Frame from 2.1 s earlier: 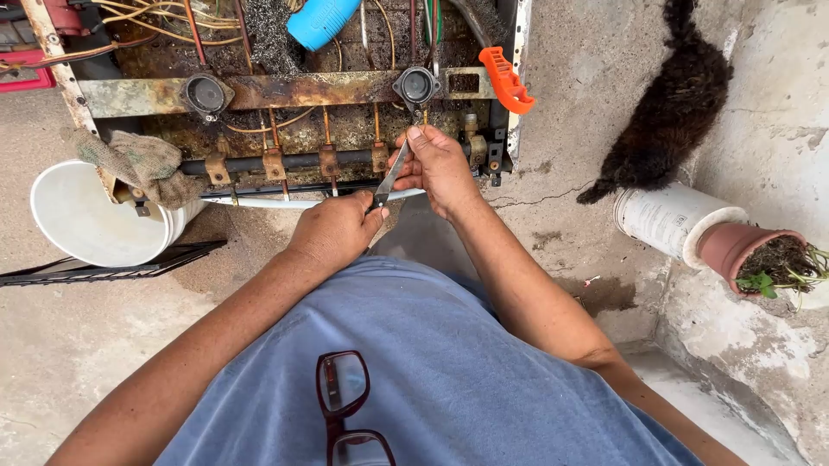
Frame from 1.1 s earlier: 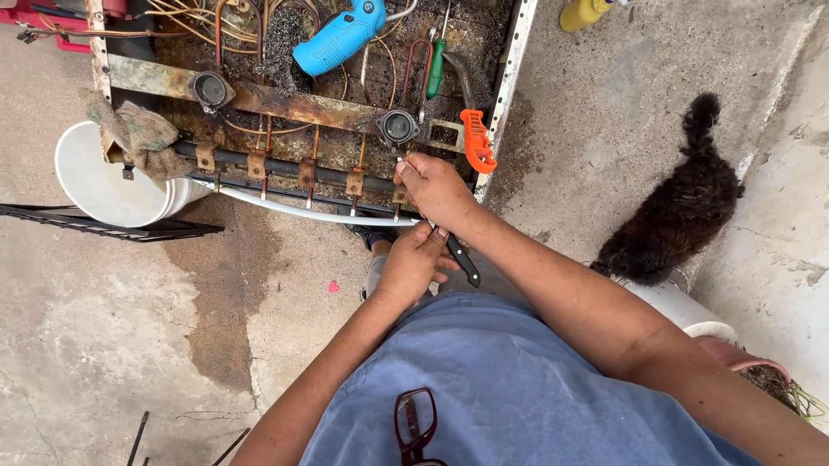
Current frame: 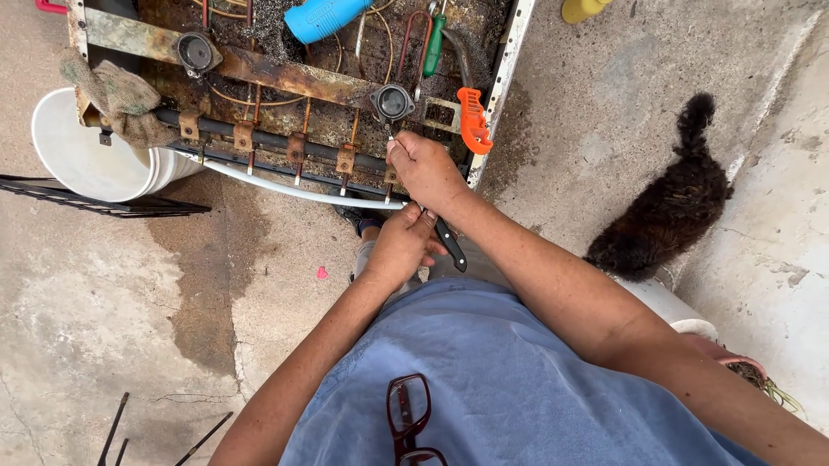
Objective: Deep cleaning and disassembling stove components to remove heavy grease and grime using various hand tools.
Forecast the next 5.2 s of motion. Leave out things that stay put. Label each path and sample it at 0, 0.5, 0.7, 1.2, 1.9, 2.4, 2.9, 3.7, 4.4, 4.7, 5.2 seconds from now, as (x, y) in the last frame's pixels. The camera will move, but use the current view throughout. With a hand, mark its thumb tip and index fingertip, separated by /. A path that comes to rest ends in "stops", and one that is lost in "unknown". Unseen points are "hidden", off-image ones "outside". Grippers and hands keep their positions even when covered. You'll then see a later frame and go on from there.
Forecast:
black-handled kitchen knife: (431, 215) (432, 215) (432, 214) (432, 213) (434, 213) (439, 210) (439, 211) (438, 211) (433, 161) (435, 118) (373, 88)
left hand: (432, 212)/(437, 215) (431, 210)/(438, 218) (431, 208)/(438, 217) (431, 209)/(438, 218) (434, 207)/(442, 217) (436, 203)/(446, 213) (437, 205)/(445, 211) (433, 201)/(444, 211) (441, 167)/(449, 185) (370, 110)/(390, 94) (394, 108)/(404, 95)
right hand: (393, 144)/(393, 163) (394, 141)/(394, 160) (395, 138)/(393, 158) (395, 140)/(393, 159) (394, 140)/(391, 159) (396, 138)/(391, 158) (395, 141)/(391, 160) (399, 134)/(391, 154) (454, 192)/(447, 154) (471, 131)/(452, 109) (403, 66)/(411, 75)

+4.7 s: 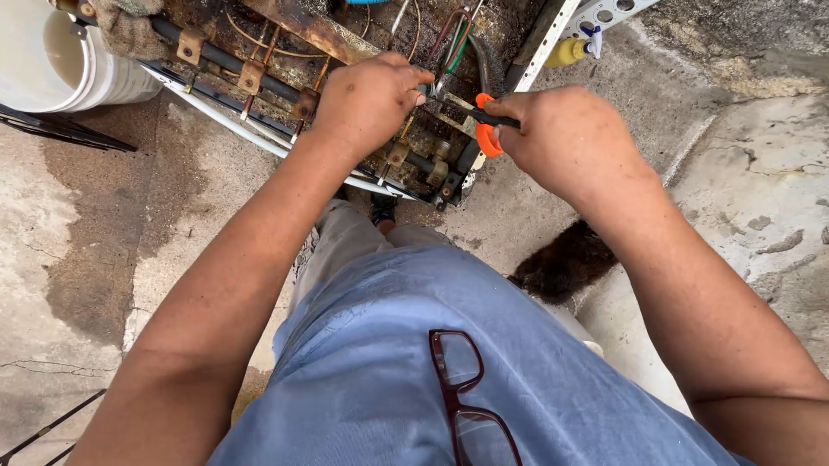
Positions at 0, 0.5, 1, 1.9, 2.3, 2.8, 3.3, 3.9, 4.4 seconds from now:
black-handled kitchen knife: (477, 114) (432, 69) (378, 15) (437, 20) (407, 44) (462, 45) (484, 124) (444, 169) (446, 173)
left hand: (405, 89)/(425, 80) (422, 94)/(432, 85) (399, 83)/(397, 86) (453, 39)/(420, 35) (429, 62)/(380, 76) (453, 61)/(438, 58) (388, 94)/(389, 102) (380, 132)/(384, 121) (376, 141)/(379, 135)
right hand: (510, 134)/(492, 110) (469, 58)/(467, 68) (369, 42)/(381, 34) (419, 76)/(437, 88) (413, 81)/(440, 93) (435, 96)/(452, 101) (442, 107)/(437, 100) (429, 136)/(424, 120) (428, 133)/(423, 119)

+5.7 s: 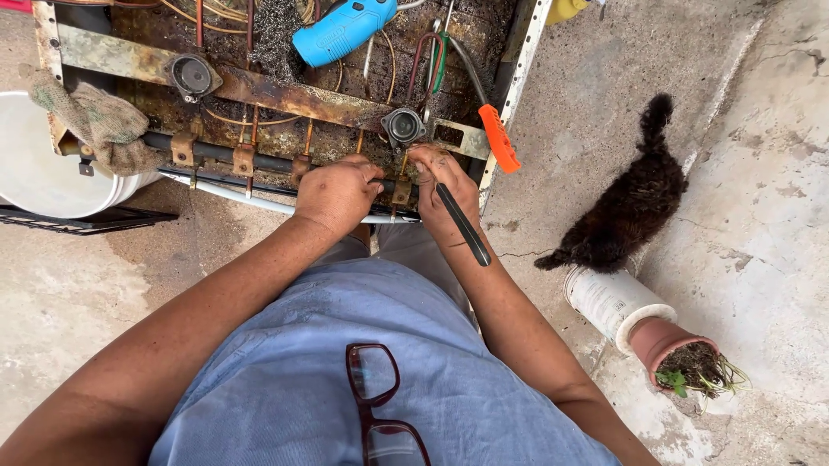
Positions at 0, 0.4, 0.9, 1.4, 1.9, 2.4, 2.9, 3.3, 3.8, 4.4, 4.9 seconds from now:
black-handled kitchen knife: (443, 194) (422, 110) (481, 137) (465, 182) (482, 135) (443, 113) (446, 172) (453, 166) (408, 174) (502, 147) (482, 132)
right hand: (422, 156)/(412, 143) (416, 131)/(417, 139) (435, 143)/(423, 141) (429, 156)/(418, 148) (434, 137)/(422, 137) (412, 126)/(409, 133) (418, 149)/(407, 141) (420, 147)/(406, 141) (409, 164)/(407, 163) (454, 138)/(445, 129) (436, 136)/(424, 136)

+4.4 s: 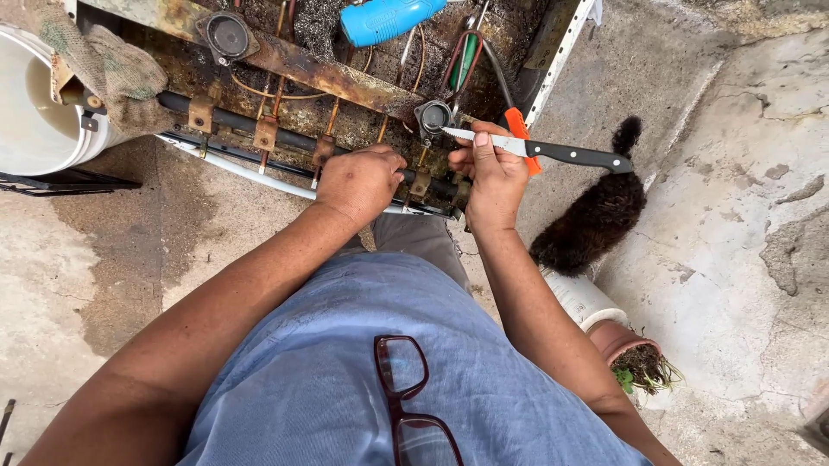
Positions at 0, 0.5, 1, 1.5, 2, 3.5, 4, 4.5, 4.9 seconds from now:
black-handled kitchen knife: (530, 149) (511, 133) (492, 126) (499, 149) (519, 158) (501, 172) (505, 162) (528, 153) (499, 237)
left hand: (402, 179)/(398, 172) (399, 178)/(395, 171) (397, 180)/(394, 168) (396, 180)/(394, 171) (395, 179)/(393, 169) (393, 175)/(390, 164) (529, 172)/(531, 148) (534, 152)/(530, 149) (501, 237)/(498, 237)
right hand: (484, 135)/(475, 125) (465, 131)/(453, 129) (451, 127)/(442, 127) (459, 141)/(448, 137) (474, 146)/(459, 144) (459, 152)/(451, 146) (451, 150)/(444, 155) (459, 165)/(453, 185) (458, 157)/(431, 166)

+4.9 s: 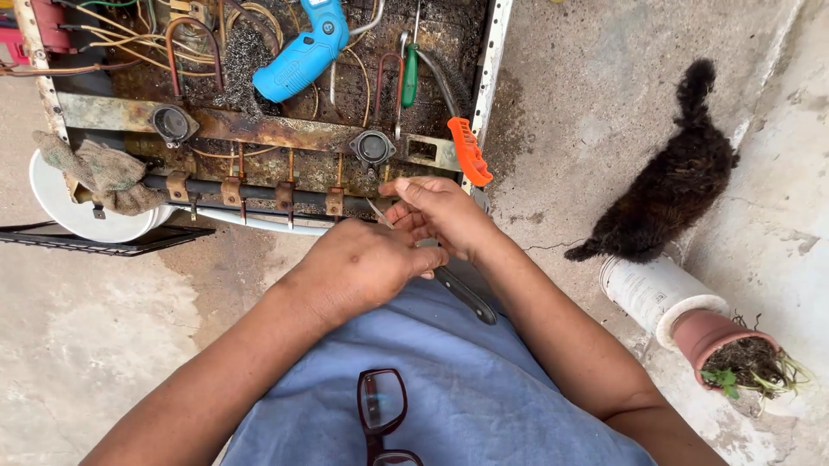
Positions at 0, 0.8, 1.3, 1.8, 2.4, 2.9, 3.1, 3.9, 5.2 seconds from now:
black-handled kitchen knife: (430, 264) (436, 232) (422, 233) (429, 225) (430, 223) (422, 235) (412, 239) (340, 236) (337, 232)
left hand: (428, 265)/(432, 264) (455, 247)/(465, 240) (440, 249)/(454, 243) (449, 237)/(465, 232) (445, 232)/(459, 237) (438, 249)/(456, 256) (426, 256)/(434, 256) (318, 259)/(332, 264) (307, 257)/(320, 264)
right hand: (397, 182)/(383, 192) (386, 187)/(385, 192) (383, 186)/(382, 193) (383, 175)/(379, 178) (383, 173)/(379, 184) (384, 177)/(381, 187) (381, 178)/(378, 191) (378, 170)/(370, 177) (385, 170)/(374, 180)

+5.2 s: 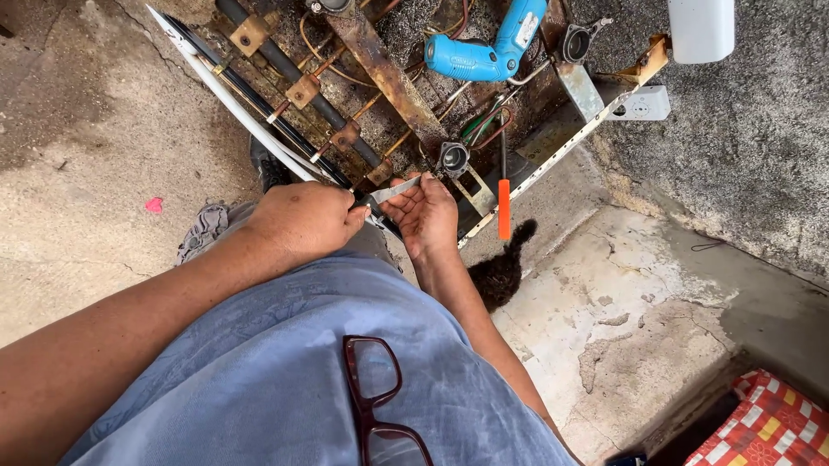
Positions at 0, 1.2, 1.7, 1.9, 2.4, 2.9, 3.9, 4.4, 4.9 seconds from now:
black-handled kitchen knife: (368, 199) (366, 207) (364, 210) (365, 212) (369, 213) (366, 216) (368, 226) (419, 141) (423, 152)
left hand: (363, 212)/(345, 220) (366, 214)/(353, 237) (356, 211)/(348, 247) (361, 230)/(356, 249) (366, 223)/(350, 254) (357, 221)/(349, 253) (339, 238)/(335, 248) (398, 141)/(391, 124) outside
right hand: (427, 176)/(413, 177) (426, 179)/(412, 181) (423, 174)/(407, 178) (423, 175)/(405, 180) (425, 176)/(406, 181) (423, 179)/(404, 183) (413, 207)/(397, 210) (524, 224)/(504, 213) (523, 223)/(502, 209)

